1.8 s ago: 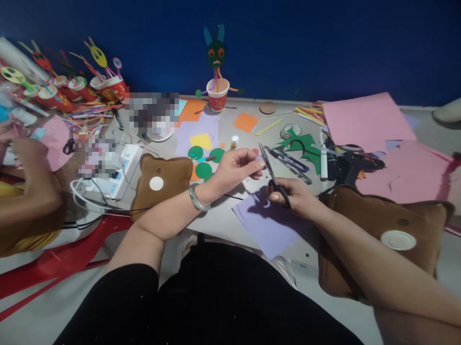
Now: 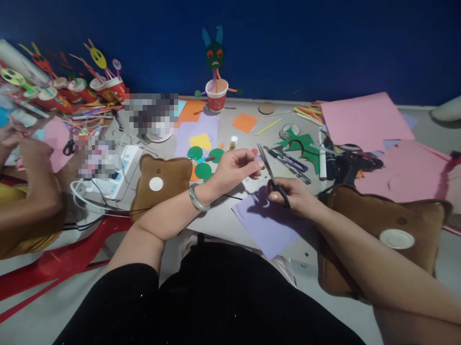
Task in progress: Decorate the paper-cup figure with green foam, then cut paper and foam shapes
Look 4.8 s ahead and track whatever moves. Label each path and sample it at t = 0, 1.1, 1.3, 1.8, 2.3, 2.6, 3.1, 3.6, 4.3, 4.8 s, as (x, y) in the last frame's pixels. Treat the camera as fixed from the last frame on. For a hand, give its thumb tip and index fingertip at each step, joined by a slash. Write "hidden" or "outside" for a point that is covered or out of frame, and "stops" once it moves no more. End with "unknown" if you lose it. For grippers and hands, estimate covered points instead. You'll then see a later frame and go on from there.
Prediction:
left hand: (274, 161)/(254, 165) (271, 164)/(255, 168) (269, 164)/(255, 168) (275, 165)/(257, 170) (272, 166)/(255, 169) (272, 164)/(254, 168) (268, 162)/(254, 167) (269, 160)/(252, 166) (267, 160)/(250, 164) (265, 156)/(249, 162)

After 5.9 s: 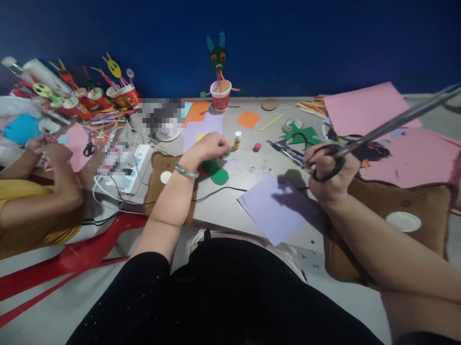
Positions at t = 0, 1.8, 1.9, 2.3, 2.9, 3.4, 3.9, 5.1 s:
black-handled scissors: (346, 150) (351, 91) (354, 95) (369, 118) (339, 127) (340, 127) (340, 129) (345, 130)
large green foam sheet: (305, 136) (318, 122) (314, 124) (300, 131) (286, 138) (286, 136) (288, 136) (290, 136)
left hand: (228, 153)/(223, 159) (263, 182)/(261, 183) (263, 181)/(262, 183) (280, 164)/(270, 152) (264, 136)/(255, 155) (237, 121)/(256, 148) (238, 118)/(263, 145) (258, 130)/(252, 146)
right hand: (321, 153)/(312, 163) (304, 114)/(315, 118) unknown

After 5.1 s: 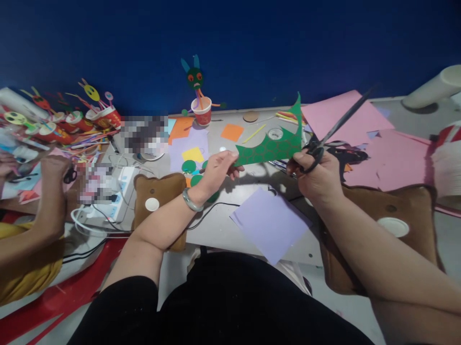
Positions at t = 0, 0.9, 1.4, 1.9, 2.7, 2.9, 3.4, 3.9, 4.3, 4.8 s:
black-handled scissors: (322, 144) (270, 168) (262, 179) (262, 177) (263, 174) (263, 172) (262, 171) (262, 169) (265, 171) (266, 172)
large green foam sheet: (272, 149) (242, 125) (252, 135) (256, 137) (265, 138) (265, 137) (265, 136) (265, 136) (271, 136) (274, 138)
left hand: (239, 147)/(236, 162) (247, 156)/(233, 157) (255, 164)/(246, 167) (258, 167)/(248, 170) (256, 171)/(248, 166) (252, 170)/(246, 168) (251, 169)/(246, 167) (253, 170)/(245, 169) (250, 171)/(249, 162) (248, 172)/(241, 169)
right hand: (288, 152)/(300, 160) (256, 188)/(269, 182) (254, 195)/(265, 194) (254, 192)/(267, 193) (257, 194)/(271, 193) (260, 191)/(273, 193) (258, 189)/(278, 190) (257, 189)/(278, 190) (263, 190)/(284, 191) (263, 191)/(285, 190)

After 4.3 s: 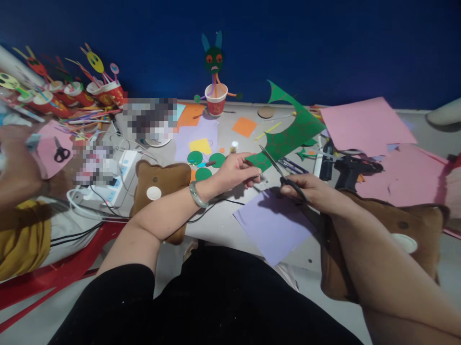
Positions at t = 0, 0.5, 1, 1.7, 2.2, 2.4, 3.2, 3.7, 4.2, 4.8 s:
black-handled scissors: (279, 172) (279, 172) (282, 171) (284, 166) (309, 158) (304, 163) (276, 177) (274, 176) (273, 175) (276, 172)
large green foam sheet: (292, 135) (297, 137) (301, 140) (295, 142) (304, 138) stops
small green foam piece: hidden hidden hidden hidden (271, 169) (271, 172) (260, 157) stops
left hand: (263, 170)/(262, 160) (261, 171)/(254, 166) (257, 170)/(249, 167) (254, 163)/(251, 161) (265, 177)/(260, 174) (269, 180)/(261, 177) (279, 164)/(263, 168) (281, 168)/(259, 171) (278, 167)/(259, 169) (275, 165)/(258, 165)
right hand: (276, 191)/(294, 194) (276, 192)/(296, 193) (280, 191)/(298, 194) (278, 178)/(295, 193) (281, 171)/(286, 179) (275, 178)/(284, 179) (268, 196)/(267, 195) (269, 195)/(267, 194) (266, 192)/(266, 195) (268, 185)/(275, 195)

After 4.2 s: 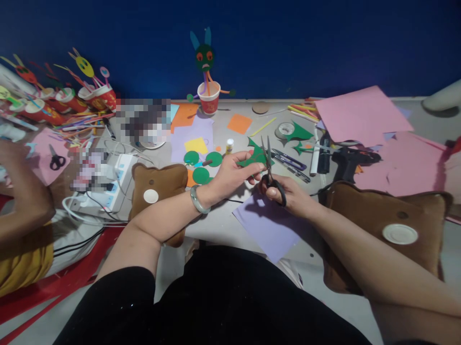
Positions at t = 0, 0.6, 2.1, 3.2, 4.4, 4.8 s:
left hand: (274, 163)/(255, 166) (271, 161)/(254, 162) (273, 154)/(250, 164) (269, 155)/(253, 168) (263, 151)/(246, 157) (269, 157)/(247, 164)

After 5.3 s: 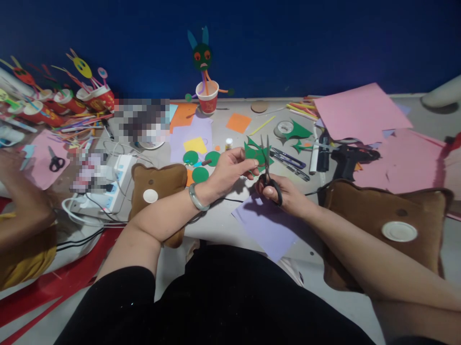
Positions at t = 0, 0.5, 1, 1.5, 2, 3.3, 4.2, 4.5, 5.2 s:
left hand: (269, 158)/(248, 164) (268, 157)/(246, 164) (266, 157)/(244, 163) (274, 162)/(256, 167) (274, 164)/(256, 171) (271, 163)/(254, 170) (271, 166)/(255, 171) (271, 164)/(255, 171) (272, 165)/(249, 173)

